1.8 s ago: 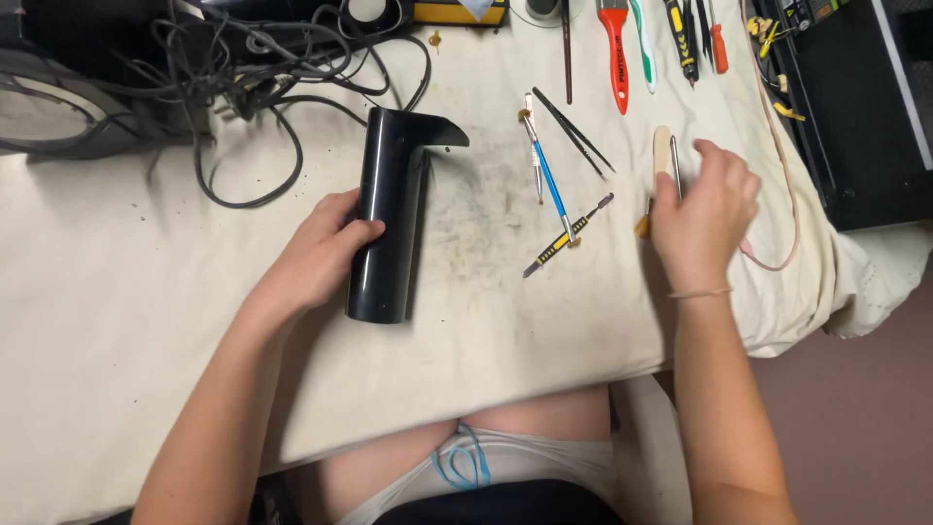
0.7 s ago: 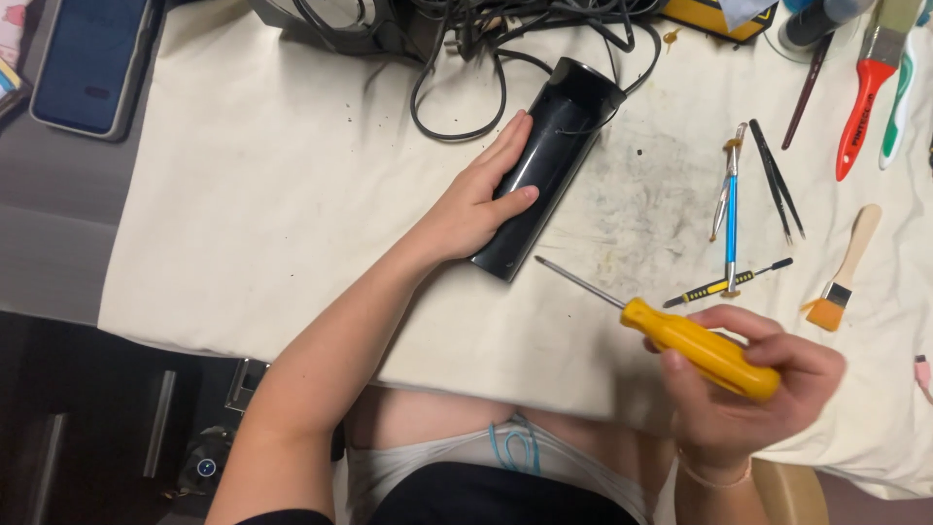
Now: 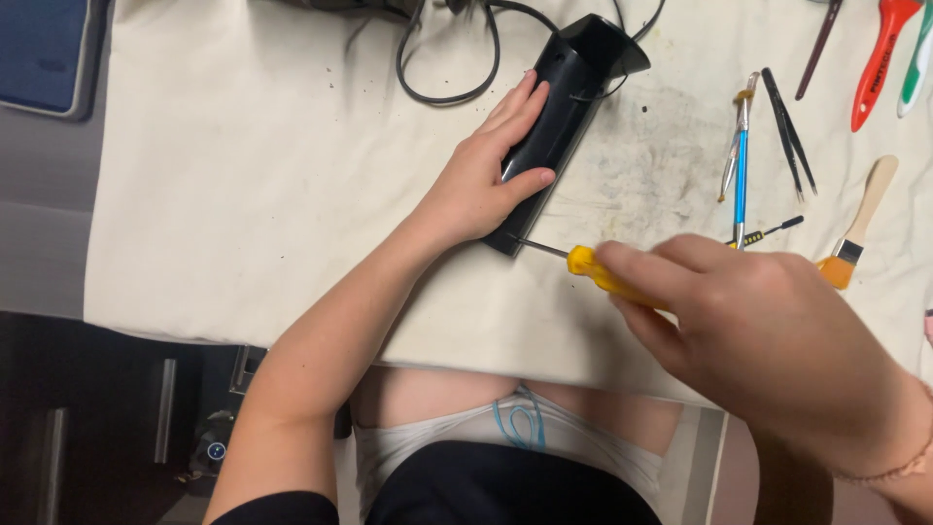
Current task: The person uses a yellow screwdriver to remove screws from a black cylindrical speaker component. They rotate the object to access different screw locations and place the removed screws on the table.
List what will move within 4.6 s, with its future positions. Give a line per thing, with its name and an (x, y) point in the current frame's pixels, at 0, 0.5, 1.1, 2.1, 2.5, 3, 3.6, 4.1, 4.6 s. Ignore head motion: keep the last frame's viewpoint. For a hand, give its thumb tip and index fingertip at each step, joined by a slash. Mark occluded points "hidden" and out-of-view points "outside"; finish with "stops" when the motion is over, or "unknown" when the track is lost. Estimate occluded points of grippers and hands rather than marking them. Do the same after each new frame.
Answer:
black cylindrical speaker: (555, 137) (556, 138) (558, 138) (555, 133) (559, 139) (555, 147) (554, 149) (556, 150) (537, 133)
yellow screwdriver: (595, 265) (613, 277) (615, 291) (624, 288) (629, 297) (641, 297) (608, 287) (595, 296) (606, 266)
left hand: (551, 173)/(548, 85) (553, 195)/(536, 81) (547, 196)/(536, 81) (546, 192)/(529, 84) (550, 194)/(533, 87) (547, 194)/(534, 90) (545, 196)/(534, 91) (544, 200)/(538, 93) (543, 246)/(553, 249)
right hand: (619, 295)/(613, 265) (655, 290)/(608, 264) (617, 281)/(612, 317) (661, 315)/(655, 295) (654, 276)/(646, 349) (662, 295)/(710, 357) (672, 299)/(638, 287) (640, 326)/(609, 315) (616, 290)/(646, 230)

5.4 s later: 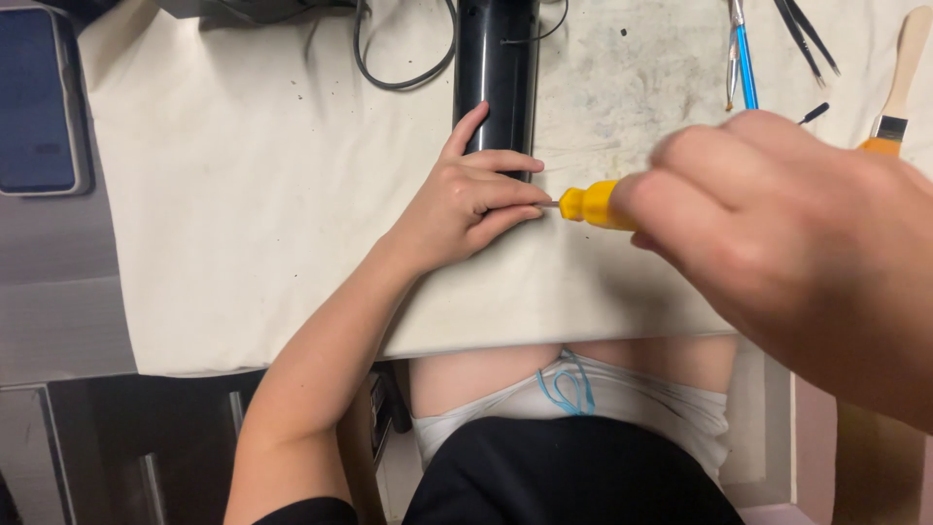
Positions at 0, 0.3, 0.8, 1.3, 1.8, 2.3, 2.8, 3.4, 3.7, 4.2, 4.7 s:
black cylindrical speaker: (496, 83) (494, 86) (494, 84) (495, 88) (495, 88) (492, 89) (492, 94) (496, 101) (544, 109) (561, 121) (505, 94)
yellow screwdriver: (593, 206) (601, 209) (599, 193) (591, 204) (564, 207) (582, 200) (588, 203) (630, 196) (726, 208) (776, 259) (776, 232)
left hand: (540, 208)/(549, 202) (541, 209)/(547, 201) (542, 203)/(547, 196) (537, 209)/(547, 202) (532, 206)/(548, 199) (536, 208)/(542, 203) (517, 229)/(549, 159) (533, 191)/(464, 72) (519, 214)/(487, 132) (461, 162)/(532, 90) (485, 118)/(482, 71)
right hand: (671, 194)/(652, 200) (623, 202)/(744, 225) (614, 209)/(728, 205) (611, 225)/(674, 199) (678, 202)/(588, 202) (565, 273)/(589, 153) (622, 215)/(621, 204) (650, 200)/(635, 177) (750, 242)/(732, 191) (810, 291)/(797, 241) (807, 263)/(829, 196)

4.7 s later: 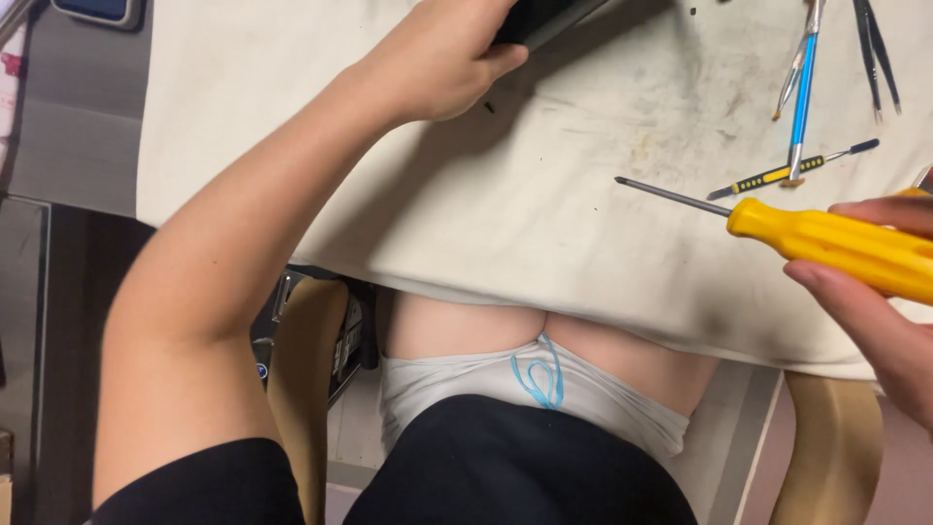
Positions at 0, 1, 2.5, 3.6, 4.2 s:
black cylindrical speaker: (551, 15) outside outside outside outside
yellow screwdriver: (780, 229) (660, 130) (762, 67) (695, 122) (680, 121)
left hand: (526, 43)/outside (475, 123)/(481, 130) (582, 121)/(546, 61) (579, 95)/outside (580, 99)/outside
right hand: (801, 265)/(844, 202) (661, 104)/(636, 78) (795, 74)/(922, 46) (724, 123)/(692, 164) (702, 130)/(674, 116)

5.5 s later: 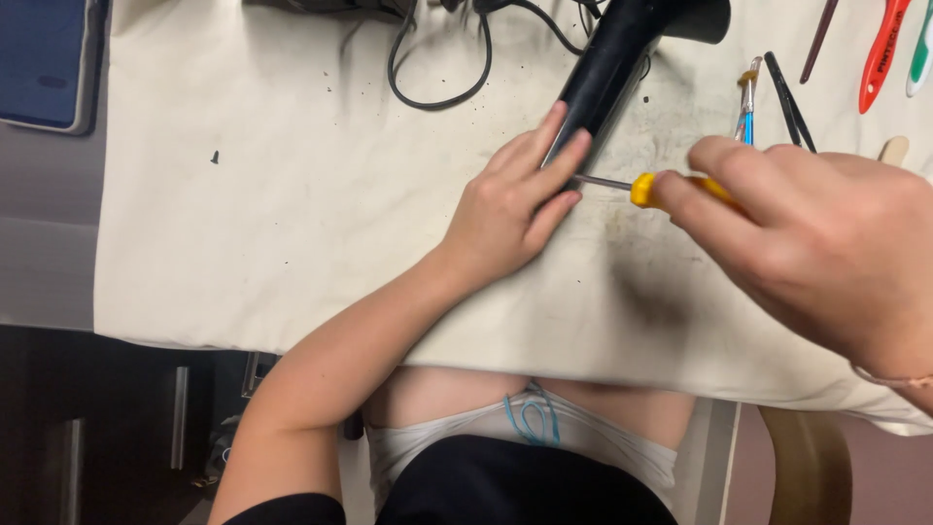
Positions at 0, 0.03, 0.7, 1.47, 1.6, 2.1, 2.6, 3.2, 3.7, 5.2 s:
black cylindrical speaker: (612, 73) (611, 74) (605, 86) (605, 94) (607, 89) (601, 95) (615, 85) (611, 88) (613, 87) (609, 71)
yellow screwdriver: (659, 191) (652, 194) (665, 207) (581, 194) (581, 186) (601, 162) (595, 163) (597, 189) (612, 169) (602, 162)
left hand: (576, 192)/(576, 133) (574, 189)/(589, 145) (573, 196)/(582, 159) (563, 202)/(586, 180) (558, 194)/(581, 179) (564, 189)/(575, 183) (568, 192)/(584, 178) stops
right hand: (686, 176)/(681, 190) (683, 169)/(677, 191) (716, 237)/(724, 178) (658, 211)/(626, 207) (620, 202)/(646, 187) (587, 180)/(672, 169) (584, 182)/(703, 184) (646, 206)/(591, 167) (660, 161)/(625, 151) (588, 189)/(672, 158)

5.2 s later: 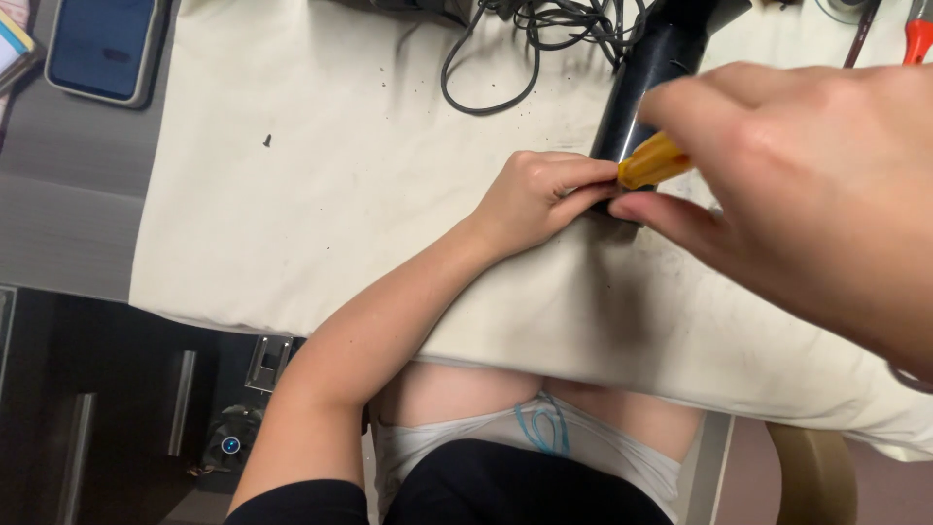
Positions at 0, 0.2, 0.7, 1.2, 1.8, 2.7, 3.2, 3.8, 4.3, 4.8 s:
black cylindrical speaker: (653, 80) (652, 97) (675, 93) (692, 104) (698, 102) (632, 113) (632, 113) (649, 94) (593, 188) (598, 179)
yellow screwdriver: (653, 162) (658, 166) (732, 185) (713, 257) (736, 292) (699, 272) (700, 258) (702, 267) (739, 280) (729, 230)
left hand: (608, 188)/(623, 178) (616, 189)/(627, 184) (602, 190)/(610, 122) (584, 179)/(624, 114) (595, 153)/(638, 147) (546, 263)/(544, 270) (267, 140)/(261, 120) (646, 137)/(602, 85) (611, 209)/(569, 149) (603, 203)/(576, 146)
right hand: (637, 186)/(722, 161) (650, 170)/(761, 163) (756, 218)/(771, 154) (718, 297)/(720, 252) (744, 327)/(745, 296) (700, 295)/(701, 269) (698, 285)/(704, 259) (746, 293)/(725, 279) (750, 310)/(755, 277) (732, 263)/(744, 223)

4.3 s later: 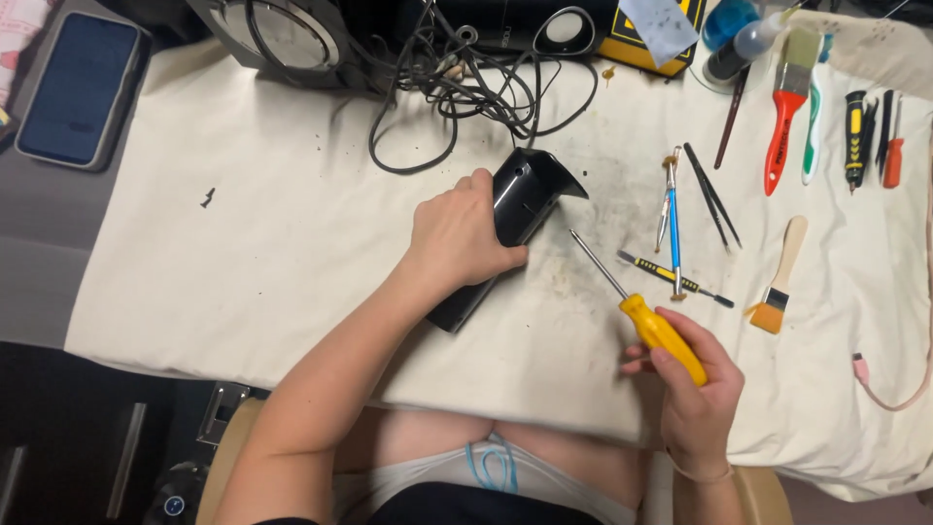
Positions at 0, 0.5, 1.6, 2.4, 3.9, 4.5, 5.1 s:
black cylindrical speaker: (503, 233) (506, 225) (522, 200) (514, 210) (505, 205) stops
yellow screwdriver: (644, 316) (629, 270) (619, 248) (607, 250) (616, 233) (629, 165) (594, 176)
left hand: (524, 252)/(485, 199) (516, 247)/(490, 197) (506, 234)/(503, 174) (509, 243)/(499, 179) (513, 233)/(495, 177) (523, 207)/(536, 149) (517, 202)/(548, 164)
right hand: (654, 344)/(659, 313) (634, 299)/(642, 263) (631, 260)/(634, 245) (614, 268)/(629, 243) (615, 256)/(643, 232) (628, 152)/(673, 129) (662, 209)/(606, 182)

